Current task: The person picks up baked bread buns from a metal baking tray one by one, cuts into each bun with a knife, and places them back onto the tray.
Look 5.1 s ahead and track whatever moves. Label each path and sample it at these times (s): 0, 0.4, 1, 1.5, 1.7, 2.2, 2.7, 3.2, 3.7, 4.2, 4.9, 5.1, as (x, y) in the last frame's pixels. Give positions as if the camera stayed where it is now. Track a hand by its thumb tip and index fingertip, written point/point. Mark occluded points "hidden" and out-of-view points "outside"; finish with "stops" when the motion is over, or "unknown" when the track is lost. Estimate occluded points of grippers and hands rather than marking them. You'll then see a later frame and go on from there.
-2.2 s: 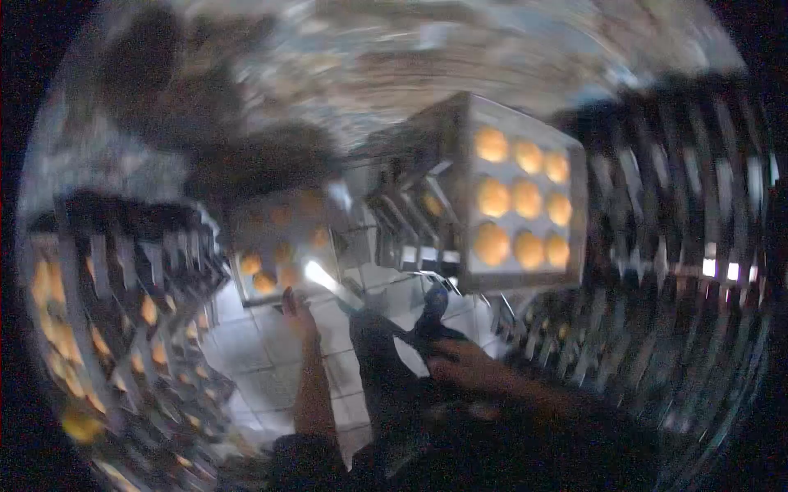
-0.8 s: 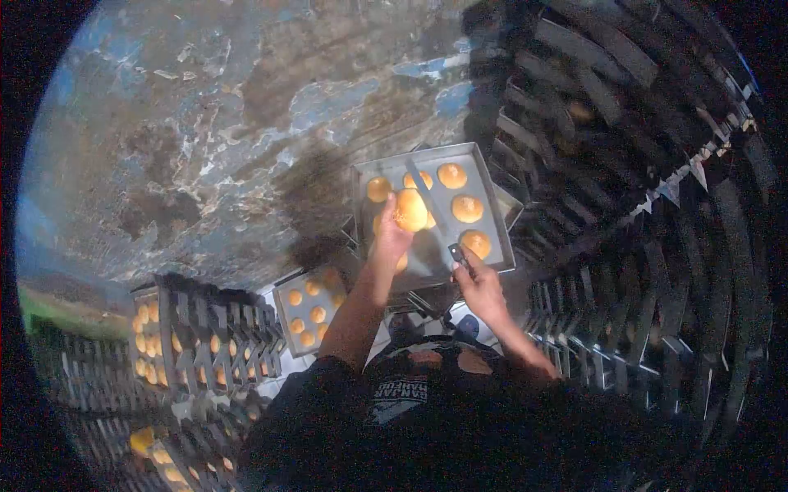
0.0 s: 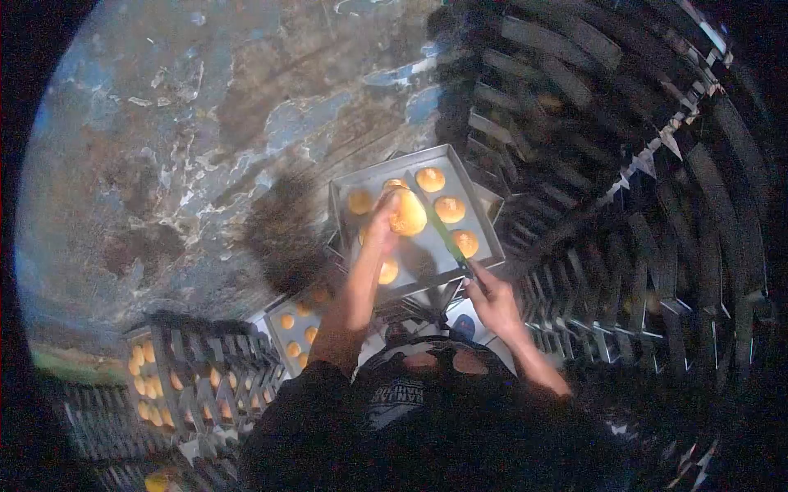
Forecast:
long knife with black handle: (448, 241) (455, 245) (444, 224) (451, 253) (445, 256) (443, 258) (433, 265) (494, 304) (435, 260) (424, 258) (433, 256) (431, 263)
round golden bun: (408, 214) (409, 223) (427, 233) (415, 236) (423, 242) (426, 243) (420, 241) (424, 266) stops
round golden bun: (387, 271) (387, 271) (387, 271) (387, 271) (387, 271) (387, 271) (387, 271) (389, 268) (391, 266) (385, 241) (407, 256) (391, 253)
left hand: (396, 196)/(400, 189) (401, 205)/(402, 196) (422, 214)/(420, 205) (407, 215)/(404, 208) (417, 222)/(420, 218) (413, 221)/(420, 219) (400, 223)/(412, 219) (394, 244)/(384, 238) (407, 270)/(402, 259) (362, 232)/(376, 226) (398, 238)/(403, 231) (385, 239)/(386, 230)
right hand: (468, 280)/(471, 258) (479, 282)/(479, 261) (472, 264)/(471, 244) (478, 281)/(476, 265) (463, 281)/(462, 266) (451, 277)/(451, 259) (442, 286)/(440, 272) (516, 342)/(512, 341) (463, 298)/(459, 285) (448, 293)/(444, 276) (458, 287)/(454, 270) (463, 290)/(460, 272)

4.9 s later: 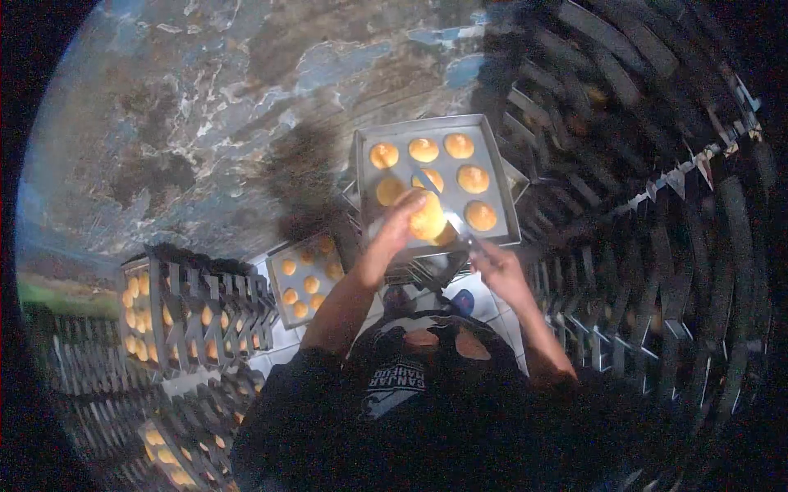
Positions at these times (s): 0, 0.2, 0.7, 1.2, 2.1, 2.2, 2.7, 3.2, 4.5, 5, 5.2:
long knife with black handle: (453, 220) (450, 227) (447, 227) (443, 225) (424, 242) (436, 266) (461, 259) (447, 195) (441, 202) (436, 213) (437, 222)
round golden bun: (425, 216) (409, 210) (421, 218) (429, 217) (405, 214) (397, 218) (400, 235) stops
round golden bun: (389, 191) (389, 191) (389, 191) (389, 191) (389, 191) (389, 191) (393, 189) (404, 177) (423, 204) (418, 202) (411, 202)
left hand: (420, 195)/(426, 189) (406, 193)/(408, 186) (421, 200)/(426, 196) (425, 196)/(432, 194) (392, 194)/(404, 195) (391, 199)/(397, 203) (395, 186)/(380, 187) (390, 166)/(402, 165) (419, 183)/(424, 178) (416, 179)/(419, 178) (410, 184)/(417, 183)
right hand: (474, 256)/(472, 239) (478, 261)/(478, 242) (472, 263)/(469, 247) (459, 252)/(456, 237) (436, 263)/(433, 255) (462, 290)/(458, 284) (482, 301)/(480, 301) (463, 239)/(462, 229) (456, 234)/(455, 220) (455, 240)/(452, 225) (457, 255)/(453, 244)

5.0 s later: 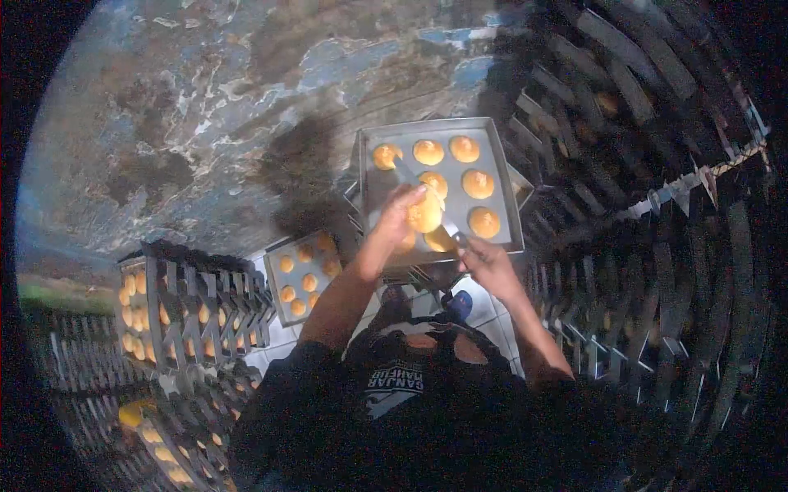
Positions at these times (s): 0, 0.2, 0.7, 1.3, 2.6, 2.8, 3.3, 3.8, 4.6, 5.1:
long knife with black handle: (443, 224) (444, 234) (435, 224) (417, 226) (507, 204) (489, 202) (496, 219) (498, 228) (503, 235) (495, 241)
round golden bun: (425, 212) (417, 211) (426, 210) (400, 197) (387, 201) stops
round golden bun: (484, 221) (484, 221) (484, 221) (484, 221) (468, 187) (452, 179) (459, 189) (463, 209) (474, 204) (486, 215)
left hand: (424, 188)/(427, 186) (417, 192)/(424, 191) (412, 185)/(423, 188) (382, 173)/(396, 177) (459, 170)/(466, 174) (441, 165)/(449, 162) (459, 177)/(461, 168) (467, 197)/(461, 185) (478, 184)/(481, 185) (482, 192)/(489, 196)
right hand: (462, 252)/(459, 236) (464, 268)/(460, 256) (445, 249)/(442, 235) (435, 261)/(434, 253) (518, 246)/(514, 235) (500, 249)/(499, 237) (510, 262)/(508, 248) (515, 276)/(511, 264) (519, 272)/(513, 263) (501, 263)/(495, 257)

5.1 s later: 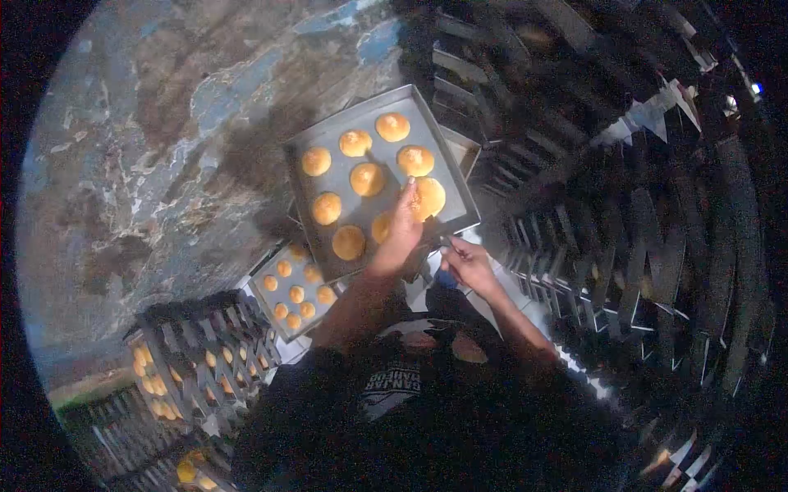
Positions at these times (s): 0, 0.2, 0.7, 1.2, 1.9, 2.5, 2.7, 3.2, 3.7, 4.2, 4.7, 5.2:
long knife with black handle: (435, 231) (458, 252) (492, 258) (460, 196) (405, 187) (428, 208) (433, 207) (443, 218) (445, 213) (476, 247) (456, 218) (405, 202)
round golden bun: (415, 160) (415, 160) (421, 159) (400, 157) (381, 177) (403, 197) (406, 191) (408, 184) (425, 181) (421, 172) stops
left hand: (407, 180)/(419, 180) (410, 178)/(417, 179) (426, 153)/(407, 161) (378, 147)/(394, 143) (361, 158)/(370, 154) (398, 179)/(400, 168) (396, 169)/(399, 164) (395, 158)/(404, 161) (406, 157)/(419, 161) (395, 151)/(394, 157) (385, 181)/(362, 167) (334, 161)/(353, 156)
right hand: (445, 255)/(439, 248) (477, 281)/(473, 278) (512, 302)/(508, 304) (474, 237)/(470, 227) (428, 237)/(426, 220) (454, 255)/(447, 251) (457, 249)/(452, 235) (468, 258)/(465, 244) (456, 239)/(452, 228) (499, 290)/(495, 290) (475, 262)/(470, 266) (425, 249)/(424, 238)

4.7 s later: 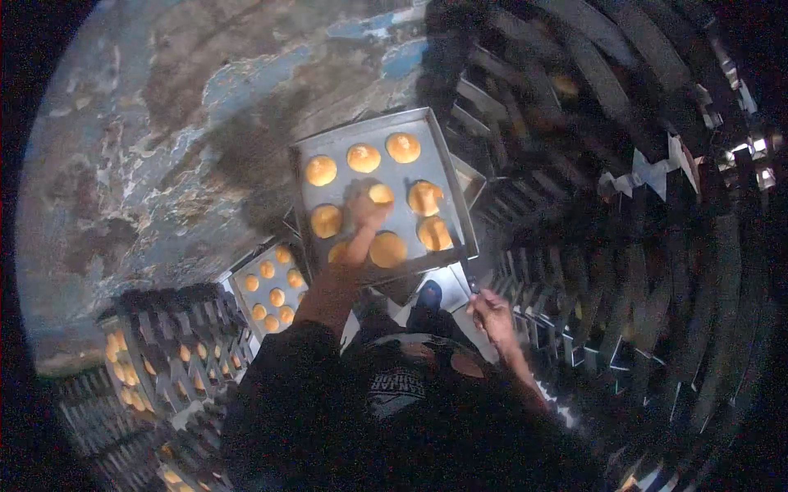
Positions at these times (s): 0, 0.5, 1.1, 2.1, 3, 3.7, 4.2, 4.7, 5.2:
long knife with black handle: (461, 252) (417, 233) (430, 233) (442, 258) (436, 260) (456, 282) (449, 252) (411, 217) (417, 223)
round golden bun: (378, 196) (375, 195) (400, 210) (398, 227) (397, 224) (385, 207) stops
round golden bun: (363, 157) (363, 157) (363, 157) (363, 157) (363, 157) (363, 157) (370, 160) (363, 183) (390, 209)
left hand: (391, 203)/(370, 185) (350, 179)/(368, 176) (387, 191)/(399, 190) (401, 206)/(406, 201) (395, 200)/(400, 199) (359, 171)/(355, 172) (381, 167)/(355, 151) (336, 167)/(359, 166) (372, 189)/(386, 187)
right hand: (474, 296)/(468, 299) (432, 282)/(431, 269) (444, 284)/(443, 269) (467, 292)/(461, 289) (457, 294)/(451, 283) (475, 322)/(472, 323) (464, 294)/(461, 294) (432, 273)/(428, 255) (437, 278)/(436, 259)

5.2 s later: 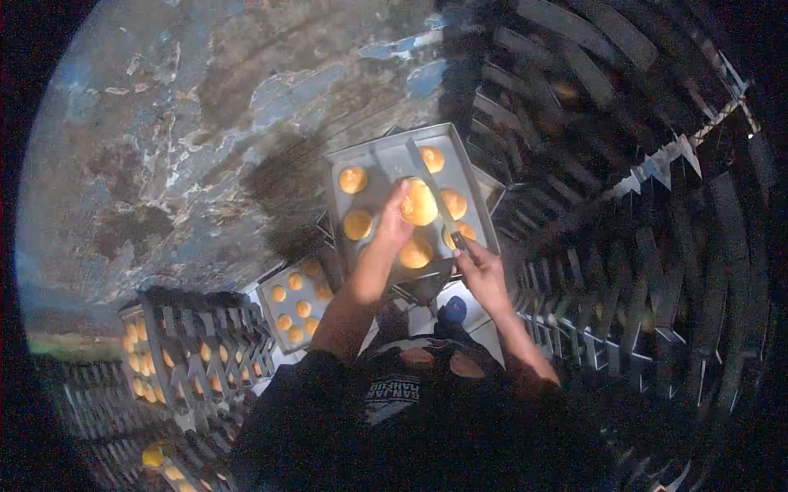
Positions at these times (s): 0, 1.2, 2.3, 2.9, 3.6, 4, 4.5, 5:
long knife with black handle: (442, 208) (453, 235) (440, 246) (451, 255) (484, 248) (466, 199) (455, 224) (463, 222)
round golden bun: (417, 202) (424, 218) (416, 208) (397, 189) (390, 184) stops
round golden bun: (430, 159) (430, 159) (430, 159) (430, 159) (433, 164) (417, 170) (418, 187) (438, 213)
left hand: (402, 182)/(414, 182) (422, 195)/(423, 190) (405, 191)/(410, 190) (380, 179)/(384, 175) (443, 168)/(422, 154) (393, 151)/(415, 155) (400, 163)/(415, 167) (432, 190)/(436, 189)
right hand: (460, 257)/(459, 242) (476, 270)/(473, 259) (446, 270)/(443, 260) (484, 302)/(480, 306) (494, 284)/(492, 288) (480, 240)/(475, 233) (469, 274)/(470, 261) (480, 267)/(479, 253)

